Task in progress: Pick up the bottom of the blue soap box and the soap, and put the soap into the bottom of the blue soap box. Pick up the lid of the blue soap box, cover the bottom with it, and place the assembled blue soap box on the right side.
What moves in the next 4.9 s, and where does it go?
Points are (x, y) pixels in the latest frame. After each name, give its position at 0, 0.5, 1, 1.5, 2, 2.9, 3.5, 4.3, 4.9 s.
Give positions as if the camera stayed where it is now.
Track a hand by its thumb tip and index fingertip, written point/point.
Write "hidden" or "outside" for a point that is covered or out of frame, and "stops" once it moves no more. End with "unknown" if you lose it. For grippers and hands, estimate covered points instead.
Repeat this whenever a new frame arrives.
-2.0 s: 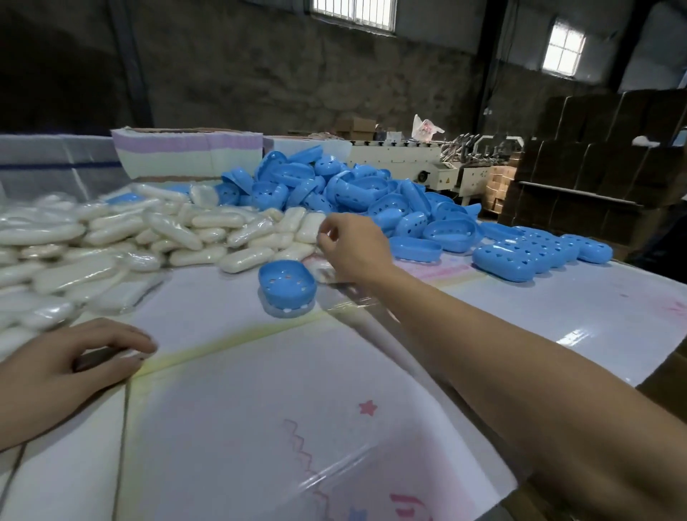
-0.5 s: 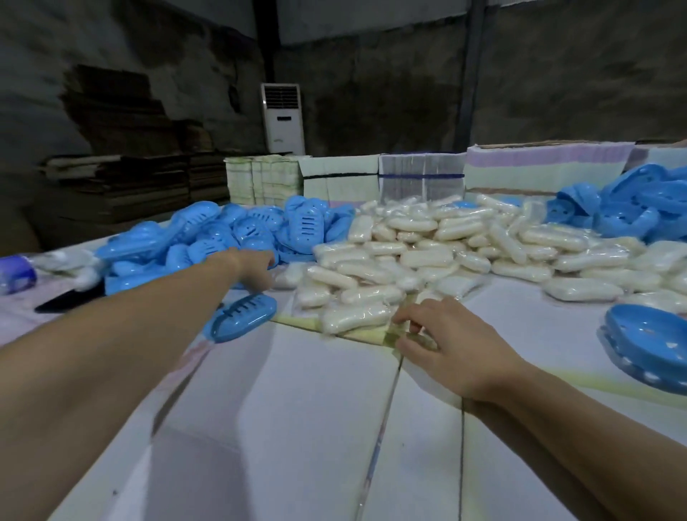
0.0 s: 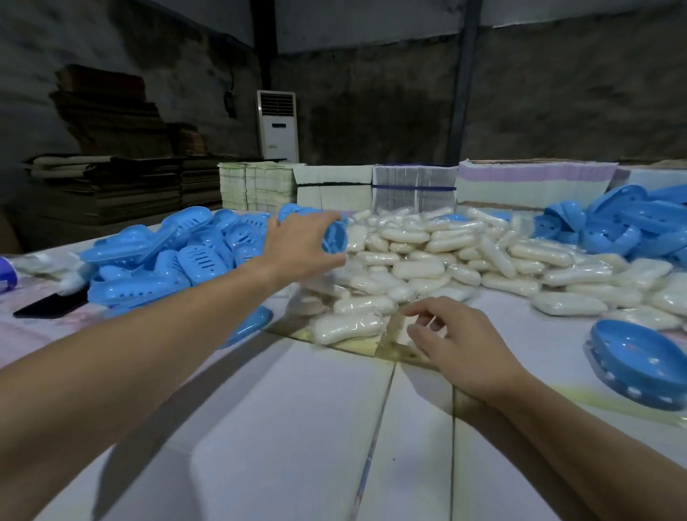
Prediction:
blue slotted soap box bottom: (318, 229) (490, 357) (497, 370) (502, 365) (504, 363) (502, 362) (493, 362) (500, 360) (502, 363)
wrapped white soap bar: (641, 318) (641, 318) hidden hidden hidden (505, 340) (487, 347) (499, 351) (503, 355)
blue soap box lid with heart holes: (639, 356) (639, 356) (639, 356) (639, 356) (613, 343) (637, 342) stops
left hand: (345, 257)/(340, 218) (505, 387)/(505, 312) (497, 398)/(498, 329) (501, 395)/(500, 332) (502, 392)/(505, 331) (499, 379)/(487, 328) (497, 382)/(482, 337) (496, 383)/(494, 339) (492, 388)/(496, 339)
right hand: (411, 324)/(399, 319) (544, 282)/(527, 272) (597, 264)/(581, 256) (602, 318)/(608, 309) (649, 327)/(651, 318) (529, 357)/(511, 333) (519, 356)/(513, 343) outside outside

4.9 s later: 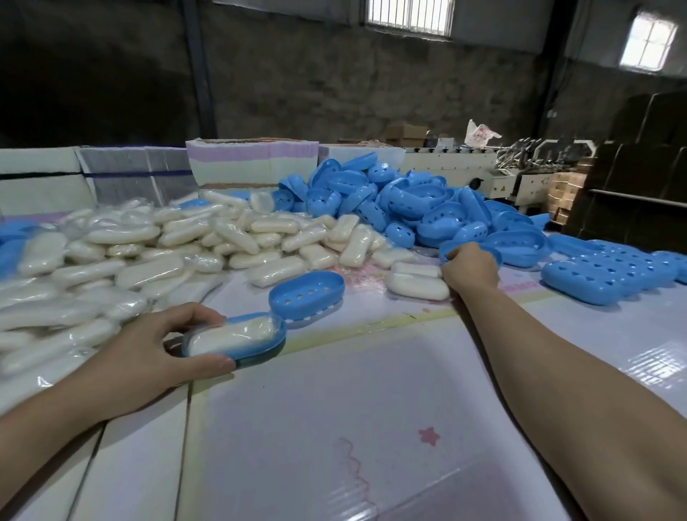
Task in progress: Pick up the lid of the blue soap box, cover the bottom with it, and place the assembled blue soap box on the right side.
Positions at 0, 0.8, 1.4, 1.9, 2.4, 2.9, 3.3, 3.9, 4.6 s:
blue slotted soap box bottom: (236, 344) (238, 345) (235, 347) (221, 351) (222, 353) (223, 355) (224, 356) (223, 352) (222, 337)
wrapped white soap bar: (232, 336) (228, 333) (224, 336) (192, 347) (202, 348) (212, 349) (219, 349) hidden hidden
blue soap box lid with heart holes: (470, 252) (204, 278) (212, 308) (203, 327) (186, 338) (195, 336) (192, 336) (190, 343) (188, 332)
left hand: (225, 375)/(231, 321) (231, 366)/(223, 301) (233, 364)/(212, 301) (224, 360)/(207, 302) (217, 366)/(203, 306) (214, 357)/(201, 313) (199, 372)/(208, 305) (203, 361)/(219, 300) (209, 353)/(217, 306)
right hand: (451, 267)/(450, 260) (249, 254)/(245, 217) (247, 314)/(259, 274) (226, 349)/(226, 301) (221, 341)/(208, 305) (224, 347)/(209, 311) (220, 329)/(201, 304) (239, 358)/(202, 302) (226, 345)/(209, 305)

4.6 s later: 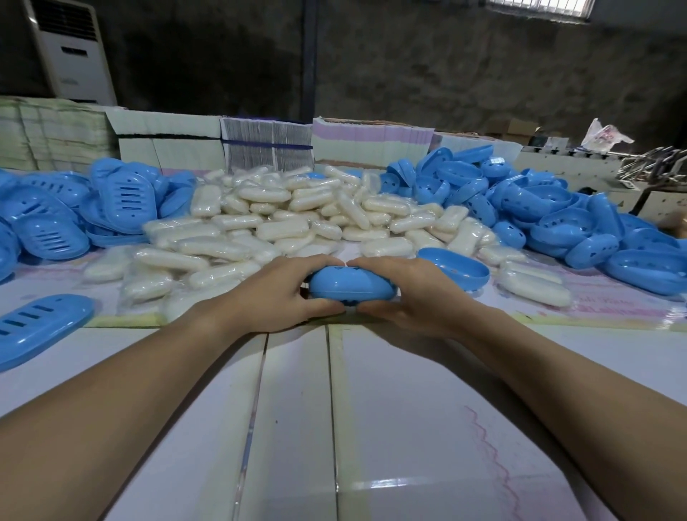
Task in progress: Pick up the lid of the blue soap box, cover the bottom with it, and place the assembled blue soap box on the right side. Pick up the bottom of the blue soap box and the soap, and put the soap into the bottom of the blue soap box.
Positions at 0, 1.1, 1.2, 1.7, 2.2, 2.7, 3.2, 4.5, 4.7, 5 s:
blue soap box lid with heart holes: (352, 281) (626, 286) (656, 302) hidden hidden hidden hidden hidden hidden hidden
blue slotted soap box bottom: hidden hidden hidden hidden hidden hidden hidden (261, 194) (344, 253) (339, 274)
left hand: (340, 306)/(349, 268) (333, 304)/(337, 282) (326, 306)/(329, 283) unknown
right hand: (356, 303)/(344, 266) (616, 291)/(632, 279) (648, 307)/(668, 302) unknown

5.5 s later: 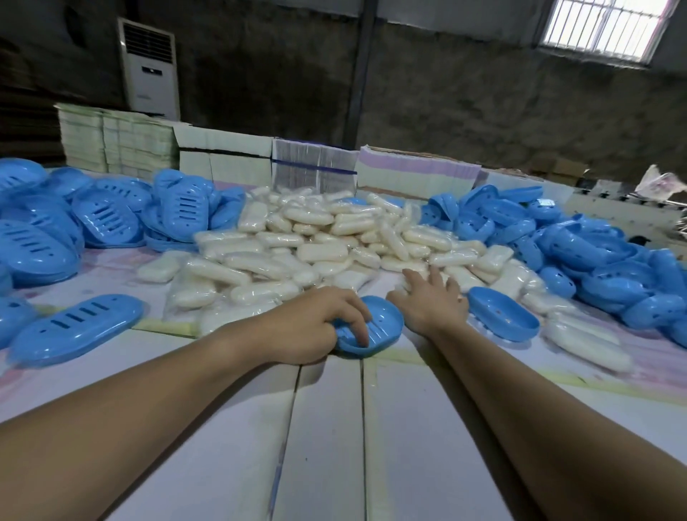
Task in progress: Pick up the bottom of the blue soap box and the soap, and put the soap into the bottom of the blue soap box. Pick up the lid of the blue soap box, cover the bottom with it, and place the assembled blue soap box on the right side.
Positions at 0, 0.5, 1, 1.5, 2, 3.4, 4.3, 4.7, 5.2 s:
blue soap box lid with heart holes: (502, 314) (502, 314) (502, 314) (502, 314) (502, 314) hidden (423, 298) (386, 324) (384, 322)
blue slotted soap box bottom: (367, 325) (380, 329) (377, 328) (370, 331) (369, 331) (373, 331) (378, 337) hidden hidden
wrapped white soap bar: (426, 285) (425, 287) (383, 299) (375, 315) (369, 320) (374, 323) (374, 326) hidden hidden
left hand: (324, 332)/(368, 347) (356, 341)/(369, 341) (373, 342)/(351, 329) (374, 344)/(358, 291) (367, 340)/(355, 306) (368, 341)/(364, 312) (371, 345)/(371, 285) (371, 349)/(373, 291) (374, 354)/(369, 302)
right hand: (394, 293)/(406, 270) (415, 298)/(421, 281) (406, 313)/(390, 296) (393, 323)/(389, 302) (393, 325)/(388, 309) (459, 308)/(456, 294) (401, 257)/(397, 250) (358, 281)/(355, 284) (384, 339)/(358, 294)

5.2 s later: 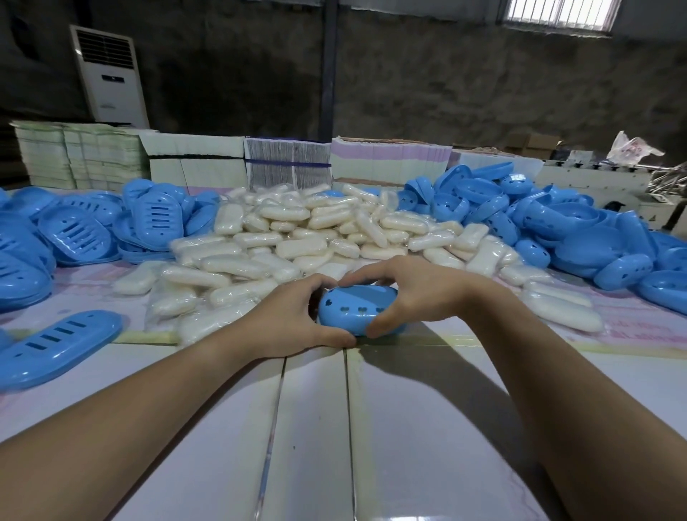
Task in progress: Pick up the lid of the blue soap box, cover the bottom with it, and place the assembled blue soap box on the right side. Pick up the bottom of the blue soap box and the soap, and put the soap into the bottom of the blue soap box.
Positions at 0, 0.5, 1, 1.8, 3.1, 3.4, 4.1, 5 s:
right hand: (365, 325)/(336, 284) (364, 323)/(340, 289) (355, 336)/(345, 289) (361, 327)/(352, 278) unknown

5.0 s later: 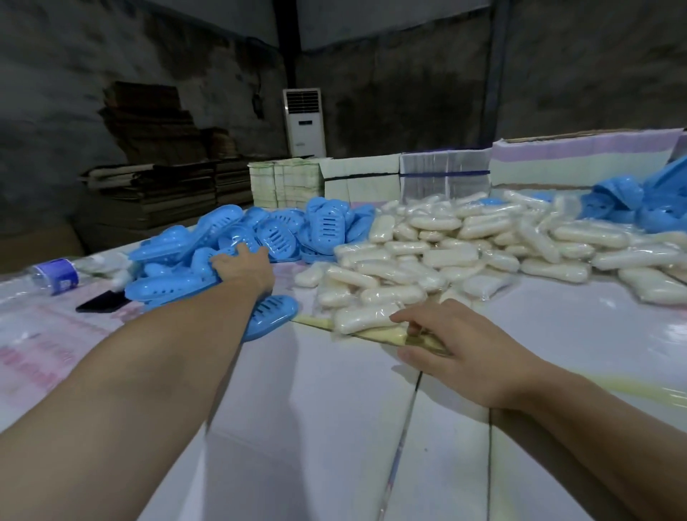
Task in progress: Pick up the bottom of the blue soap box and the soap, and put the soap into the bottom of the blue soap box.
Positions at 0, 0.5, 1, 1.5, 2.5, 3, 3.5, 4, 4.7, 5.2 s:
blue slotted soap box bottom: hidden hidden hidden (493, 294) (539, 353) (541, 350) (534, 348) (526, 344) (536, 345) (546, 343)
wrapped white soap bar: outside outside outside outside outside outside (529, 319) (525, 334) (538, 336) (551, 338)
left hand: (257, 284)/(257, 257) (257, 268)/(266, 243) (272, 241)/(282, 233) (493, 303)/(512, 285) (535, 359)/(538, 326) (541, 361)/(535, 321) (535, 352)/(518, 308) (529, 346)/(521, 316) (528, 339)/(523, 315) (541, 340)/(538, 321)
right hand: (399, 343)/(384, 311) (401, 342)/(389, 310) (405, 339)/(393, 312) (530, 260)/(515, 265) (671, 302)/outside outside (538, 328)/(524, 301) (554, 340)/(538, 320) (594, 276)/(587, 263) outside

